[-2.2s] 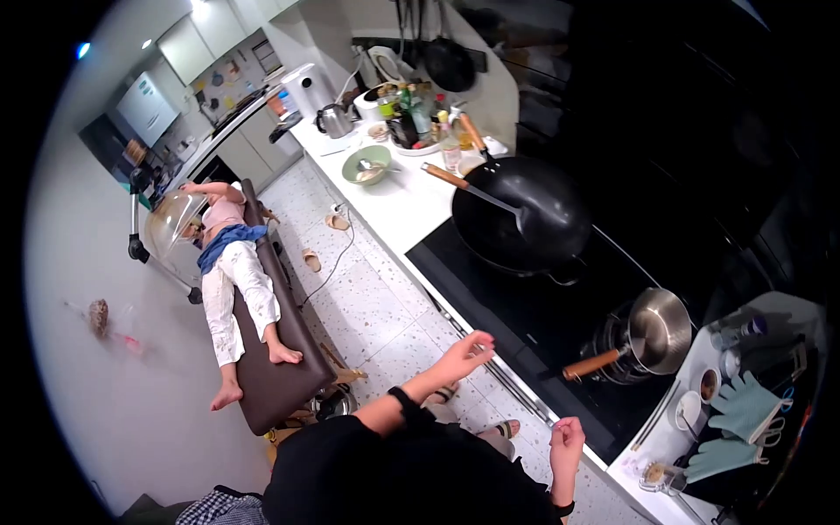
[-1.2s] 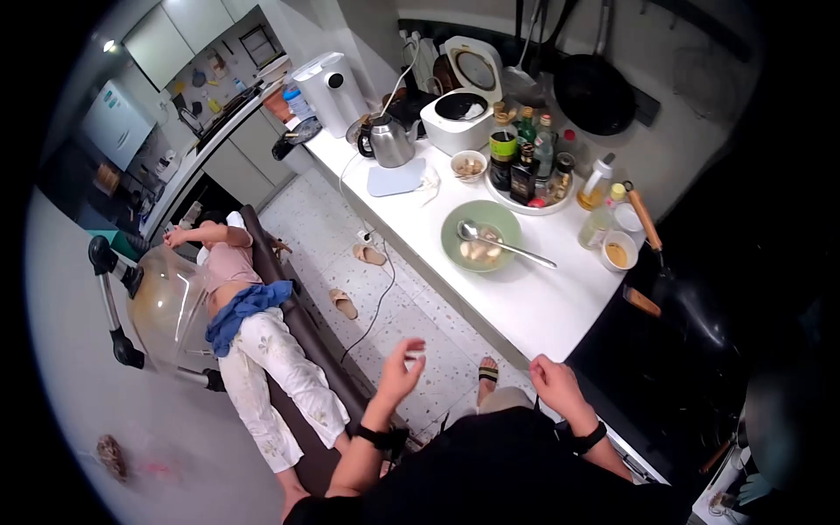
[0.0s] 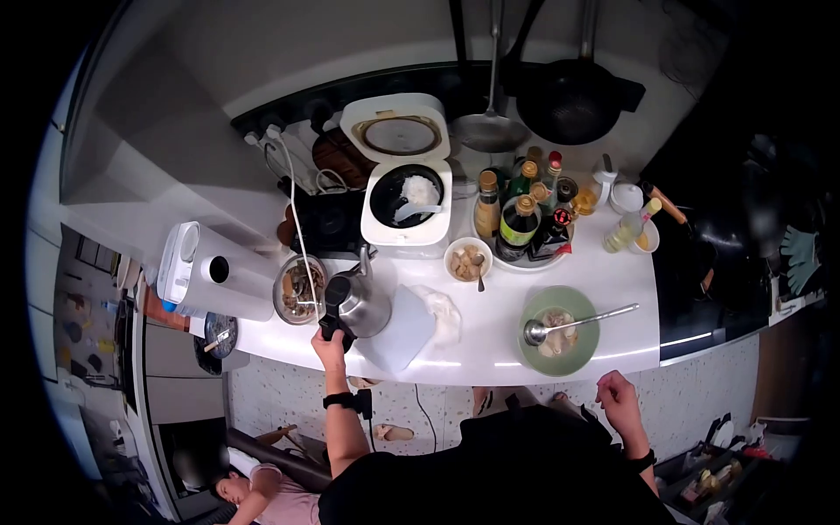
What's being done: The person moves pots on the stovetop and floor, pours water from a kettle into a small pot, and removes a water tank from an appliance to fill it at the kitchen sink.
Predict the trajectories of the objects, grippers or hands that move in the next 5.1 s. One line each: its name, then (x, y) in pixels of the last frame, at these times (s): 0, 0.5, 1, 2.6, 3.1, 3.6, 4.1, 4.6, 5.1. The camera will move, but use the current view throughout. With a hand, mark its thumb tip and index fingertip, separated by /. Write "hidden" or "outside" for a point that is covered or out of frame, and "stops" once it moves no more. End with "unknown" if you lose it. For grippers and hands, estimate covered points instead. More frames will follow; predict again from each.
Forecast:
steel gooseneck kettle: (356, 303) (469, 324) (744, 322) hidden hidden (783, 292) (794, 285) (796, 276) (798, 272)
left hand: (340, 328)/(338, 325) (427, 378)/(422, 376) (755, 342)/(754, 334) unknown
right hand: (603, 384)/(601, 385) (672, 402)/(670, 400) (733, 430)/(732, 429) unknown

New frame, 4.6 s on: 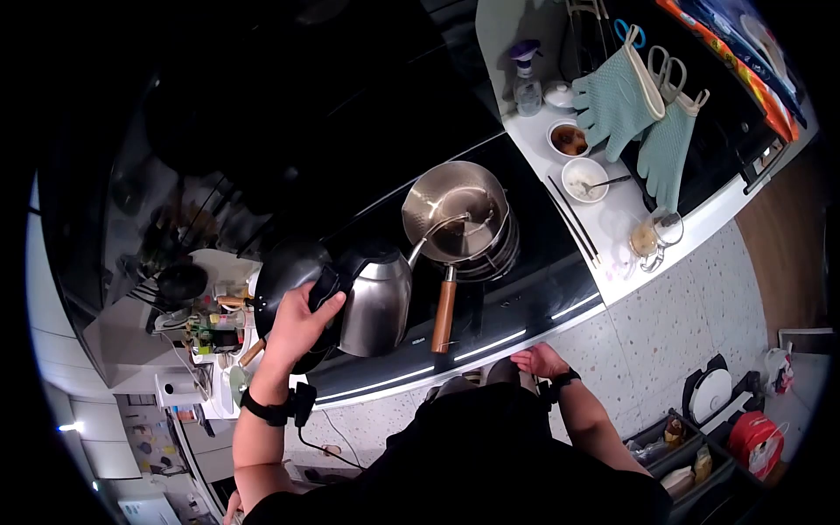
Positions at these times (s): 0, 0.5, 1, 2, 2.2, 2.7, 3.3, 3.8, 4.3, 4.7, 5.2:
steel gooseneck kettle: (370, 301) (359, 294) (360, 273) (373, 246) (375, 246) (382, 241) (383, 242) (390, 242) (392, 242) (375, 246) (289, 373)
left hand: (341, 294)/(335, 298) (332, 275)/(320, 281) (345, 242)/(323, 239) (381, 215)/(356, 191) (388, 212)/(362, 193) (397, 213)/(367, 196) (403, 216)/(378, 197) (410, 218)/(387, 195) (408, 220)/(385, 199) (368, 228)/(347, 218) (258, 413)/(258, 405)
right hand: (530, 337)/(514, 343) (538, 343)/(526, 349) (546, 348)/(534, 355) (546, 351)/(532, 357) (548, 353)/(535, 358) (549, 361)/(537, 366) (546, 361)/(534, 365) (539, 354)/(527, 360) (535, 351)/(524, 358) (539, 355)/(529, 359) (454, 395)/(453, 403)

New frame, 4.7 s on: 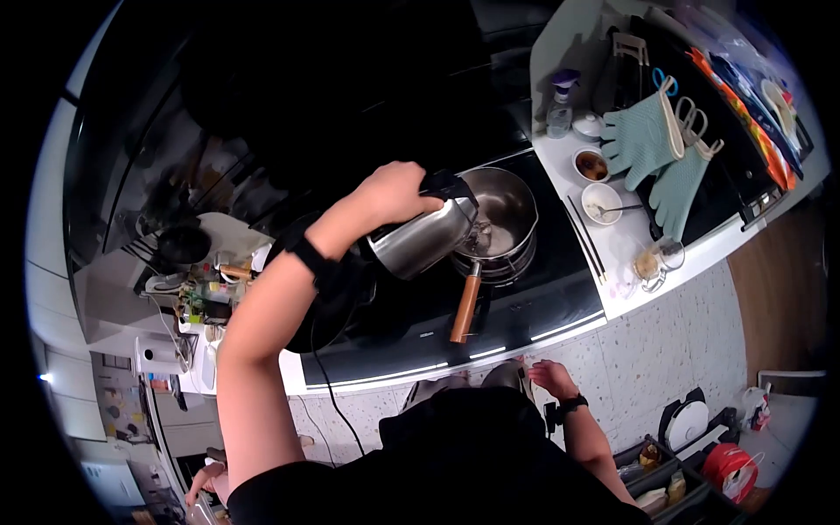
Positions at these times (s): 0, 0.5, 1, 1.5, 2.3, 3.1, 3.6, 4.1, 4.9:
steel gooseneck kettle: (424, 230) (315, 343) (246, 409) (246, 374) (243, 363) stops
gray cylindrical filter cartridge: hidden hidden hidden (137, 342) (137, 342) (137, 342) (139, 343) (128, 345) (112, 354)
left hand: (436, 208)/(412, 197) (270, 383)/(269, 375) (235, 432)/(239, 433) (231, 391)/(234, 393) (183, 403)/(181, 397) (130, 370)/(127, 366) (133, 353)/(133, 346) (133, 353)/(134, 346) (133, 360)/(128, 350)
right hand: (544, 360)/(533, 363) (466, 387)/(462, 395) (278, 444)/(284, 448) (191, 406)/(198, 411) (149, 401)/(152, 402) (124, 354)/(125, 355) (130, 345)/(132, 342) (119, 346)/(121, 343) (101, 351)/(101, 349)

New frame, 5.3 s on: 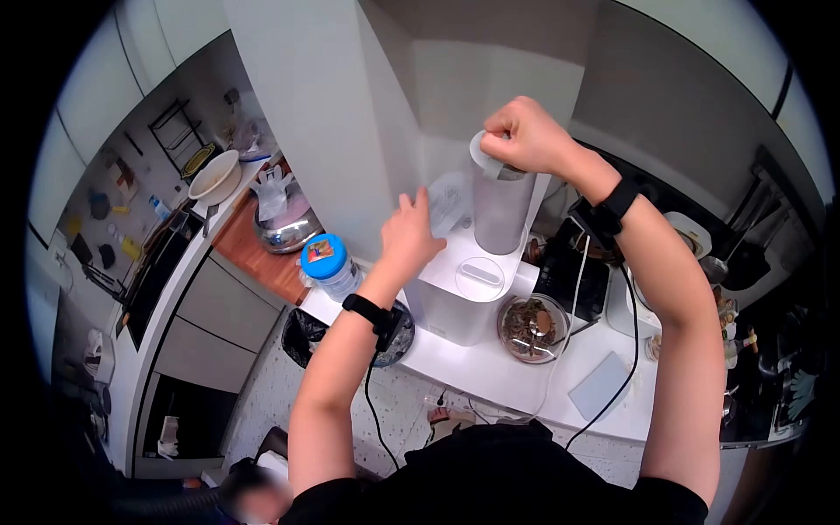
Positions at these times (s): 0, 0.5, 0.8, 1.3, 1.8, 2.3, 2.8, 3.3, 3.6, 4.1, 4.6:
gray cylindrical filter cartridge: (501, 197) (500, 191) (492, 190) (489, 186) (487, 188) (492, 204) (496, 219) (500, 232) stops
translucent water tank lid: (444, 210) (370, 200) (370, 222) (395, 227) (400, 232) (405, 239) (407, 252) (558, 369) (586, 395) stops
left hand: (439, 239)/(418, 186) (377, 228)/(335, 186) (370, 249)/(338, 212) (390, 255)/(362, 208) (396, 262)/(365, 215) (396, 267)/(364, 219) (407, 282)/(376, 229) (552, 385)/(555, 335) (583, 408)/(590, 372) (667, 404)/(680, 391) (650, 397)/(653, 391)
right hand: (492, 137)/(518, 136) (496, 136)/(516, 128) (469, 132)/(489, 125) (468, 132)/(489, 126) (481, 140)/(494, 129) (479, 167)/(486, 158) (452, 225)/(444, 201) (640, 289)/(633, 278) (673, 331)/(671, 323) (645, 333)/(646, 323) (542, 393)/(544, 388)

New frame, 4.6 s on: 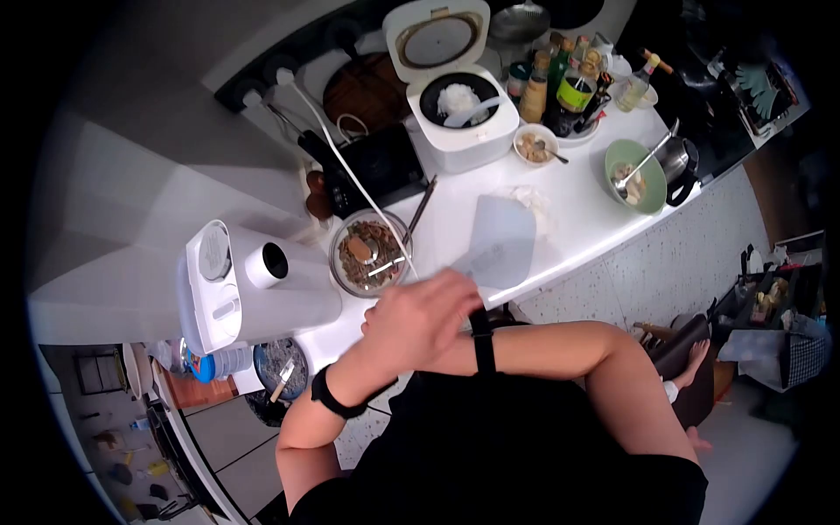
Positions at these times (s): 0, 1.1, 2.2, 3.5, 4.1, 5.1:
left hand: (470, 299)/(467, 289) (504, 373)/(505, 366) (478, 367)/(480, 348) (474, 364)/(476, 349) (471, 361)/(474, 347) (473, 347)/(472, 339)
right hand: (390, 337)/(388, 331) (385, 342)/(380, 329) (374, 307)/(387, 314) (392, 420)/(369, 409) (372, 419)/(360, 409) (381, 383)/(365, 377)

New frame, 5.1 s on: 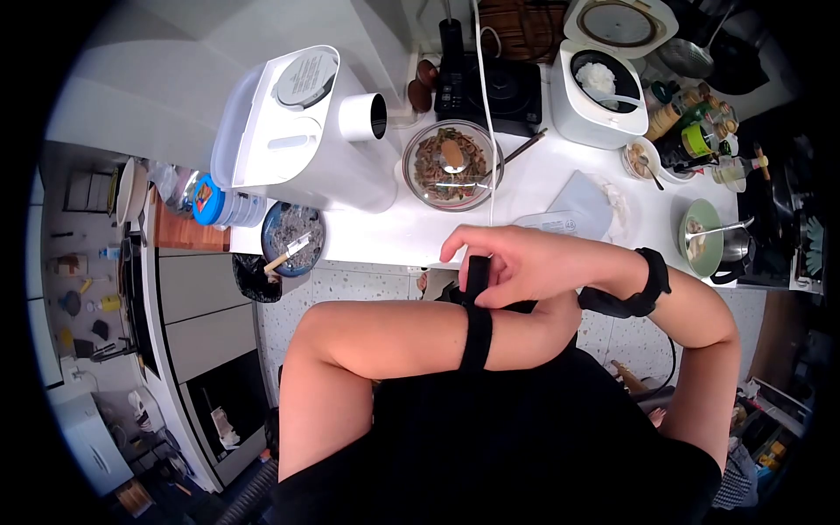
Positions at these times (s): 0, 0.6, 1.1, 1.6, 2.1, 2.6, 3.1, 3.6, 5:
translucent plastic water tank: (234, 129) (234, 129) (234, 129) (234, 129) (234, 129) (234, 129) (234, 129) (236, 115) (151, 356)
left hand: (535, 306)/(534, 297) (547, 295)/(551, 286) (551, 313)/(561, 285) (548, 312)/(549, 295) (533, 301)/(533, 292) (531, 289)/(532, 282) (307, 147)/(307, 121) (215, 147)/(212, 139) (93, 402)/(78, 374)
right hand: (485, 304)/(466, 289) (508, 322)/(478, 313) (492, 300)/(479, 297) (482, 291)/(481, 290) (474, 247)/(473, 234) (472, 294)/(467, 275) (558, 314)/(534, 290) (547, 262)/(534, 244) (459, 287)/(437, 277)

